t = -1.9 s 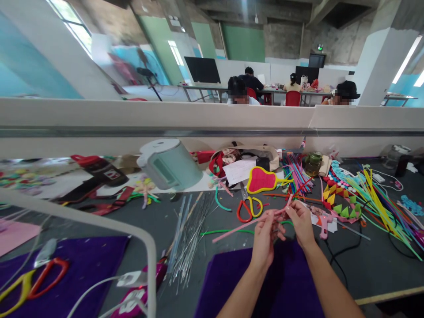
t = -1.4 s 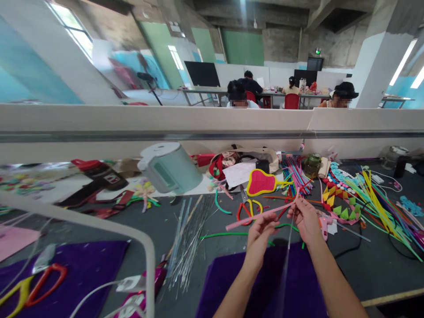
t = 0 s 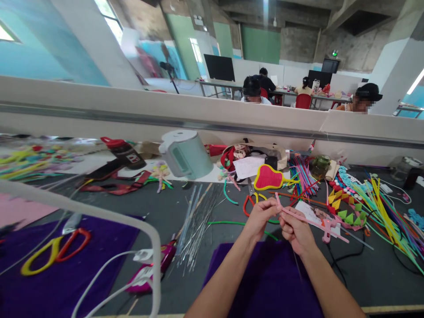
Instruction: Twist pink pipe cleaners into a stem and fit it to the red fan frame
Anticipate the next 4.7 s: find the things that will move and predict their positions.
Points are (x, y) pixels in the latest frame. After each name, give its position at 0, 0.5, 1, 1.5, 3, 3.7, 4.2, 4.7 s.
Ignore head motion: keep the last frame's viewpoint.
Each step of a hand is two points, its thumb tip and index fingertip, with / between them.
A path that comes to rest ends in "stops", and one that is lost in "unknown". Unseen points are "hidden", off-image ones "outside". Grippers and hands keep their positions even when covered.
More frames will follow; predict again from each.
pink pipe cleaners: (308, 221) (302, 216) (307, 224) (304, 219) (293, 199) (311, 208) (302, 223) (282, 196)
thin silver wire: (295, 261) (297, 260) (297, 265) (301, 259) hidden hidden (278, 259) hidden
left hand: (283, 208)/(281, 210) (280, 208)/(279, 212) (280, 210)/(277, 215) (284, 207)/(280, 212) (280, 205)/(279, 207) (286, 201)/(284, 198) (288, 208)/(287, 211) (285, 205)/(285, 205)
right hand: (281, 213)/(283, 216) (281, 215)/(283, 218) (282, 218)/(280, 220) (284, 215)/(284, 217) (284, 213)/(279, 211) (290, 203)/(291, 200) (305, 203)/(303, 198) (286, 222)/(285, 217)

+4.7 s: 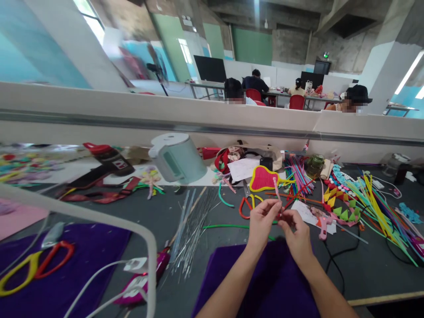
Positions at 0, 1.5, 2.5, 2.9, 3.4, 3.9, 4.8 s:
pink pipe cleaners: (278, 196) (275, 208) (276, 213) (275, 211) (273, 207) (273, 212) (267, 232)
left hand: (281, 204)/(281, 205) (281, 214)/(279, 217) (281, 223)/(279, 223) (280, 218)/(277, 219) (279, 212)/(275, 213) (278, 221)/(274, 221) (280, 222)/(278, 220)
right hand: (282, 222)/(281, 216) (286, 221)/(281, 222) (282, 227)/(284, 231) (279, 223)/(281, 228) (281, 221)/(275, 220) (278, 225)/(278, 230) (280, 222)/(280, 229)

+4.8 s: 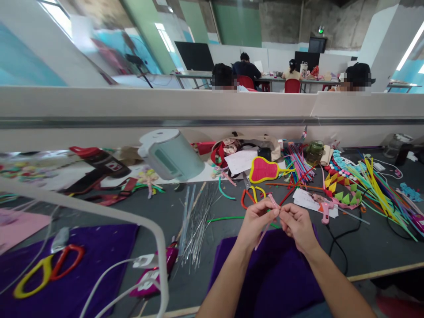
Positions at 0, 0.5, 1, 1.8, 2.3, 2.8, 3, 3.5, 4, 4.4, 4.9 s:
pink pipe cleaners: (268, 223) (272, 217) (284, 200) (262, 176) (270, 179) (287, 190) (280, 190) (275, 181) (274, 179) (270, 180) (278, 176)
left hand: (280, 212)/(278, 210) (281, 214)/(278, 214) (273, 205)/(272, 204) (257, 203)/(253, 203) (265, 203)/(263, 202) (279, 205)/(279, 204) (280, 208)/(281, 207) (278, 207)/(279, 205) (278, 207)/(280, 209) (278, 210)/(278, 213) (279, 207)/(279, 210)
right hand: (280, 212)/(280, 218) (279, 214)/(281, 219) (283, 210)/(280, 207) (287, 214)/(288, 226) (286, 213)/(284, 209) (283, 199)/(282, 202) (282, 201)/(282, 205) (280, 203)/(281, 205) (280, 203)/(280, 205) (279, 205)/(279, 207) (283, 200)/(283, 202)

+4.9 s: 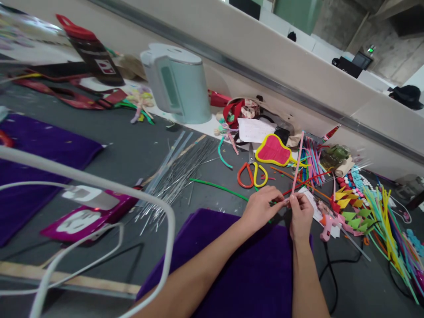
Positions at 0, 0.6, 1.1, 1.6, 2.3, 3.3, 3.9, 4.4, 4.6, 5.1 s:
pink pipe cleaners: (297, 166) (304, 169) (297, 168) (309, 175) (315, 181) (314, 183) (305, 174) (307, 174) (304, 173) (300, 171)
right hand: (292, 196)/(290, 198) (290, 198)/(289, 200) (289, 198)/(289, 200) (288, 198)/(288, 202) (286, 202)/(285, 205) (285, 203)/(285, 205) (288, 199)/(287, 201) (285, 200)/(285, 204) (283, 203)/(285, 206) (286, 198)/(284, 202)

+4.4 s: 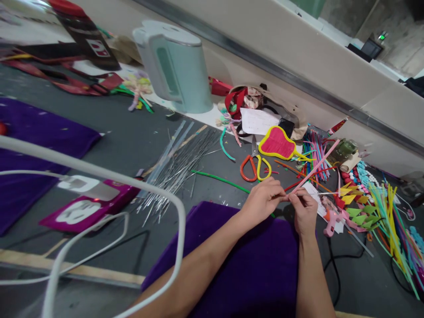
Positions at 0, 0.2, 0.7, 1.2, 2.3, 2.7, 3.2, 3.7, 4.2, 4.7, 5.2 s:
pink pipe cleaners: (314, 169) (311, 168) (307, 165) (307, 168) (314, 171) (299, 167) (307, 166) (308, 167) (299, 164) (299, 166) (305, 167)
thin silver wire: (324, 193) (324, 193) (320, 192) (321, 196) hidden hidden hidden (312, 196) (314, 194) (317, 193) (320, 191)
left hand: (287, 196)/(284, 203) (287, 203)/(282, 205) (286, 195)/(286, 199) (283, 196)/(282, 202) (286, 193)/(285, 200) (284, 208)/(278, 205) (286, 196)/(285, 194) (284, 193)/(280, 199) (285, 201)/(279, 205) (287, 197)/(284, 195) (286, 196)/(281, 203)

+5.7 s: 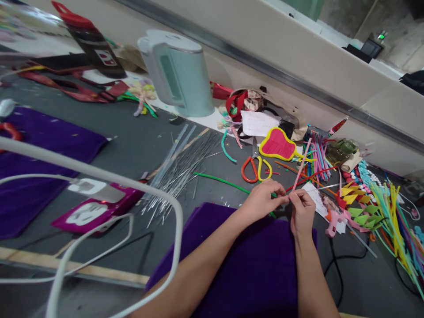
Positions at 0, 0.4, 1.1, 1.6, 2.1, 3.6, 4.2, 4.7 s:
pink pipe cleaners: (301, 167) (311, 168) (306, 172) (305, 171) (310, 172) (297, 175) (301, 181) (288, 183)
thin silver wire: (320, 188) (320, 191) (320, 179) (319, 179) (324, 178) (320, 179) (315, 184) (307, 185)
left hand: (288, 198)/(283, 199) (287, 194)/(286, 200) (289, 196)/(286, 200) (289, 203)/(281, 208) (290, 200)/(286, 200) (290, 207)/(281, 211) (292, 205)/(288, 210) (290, 204)/(288, 208)

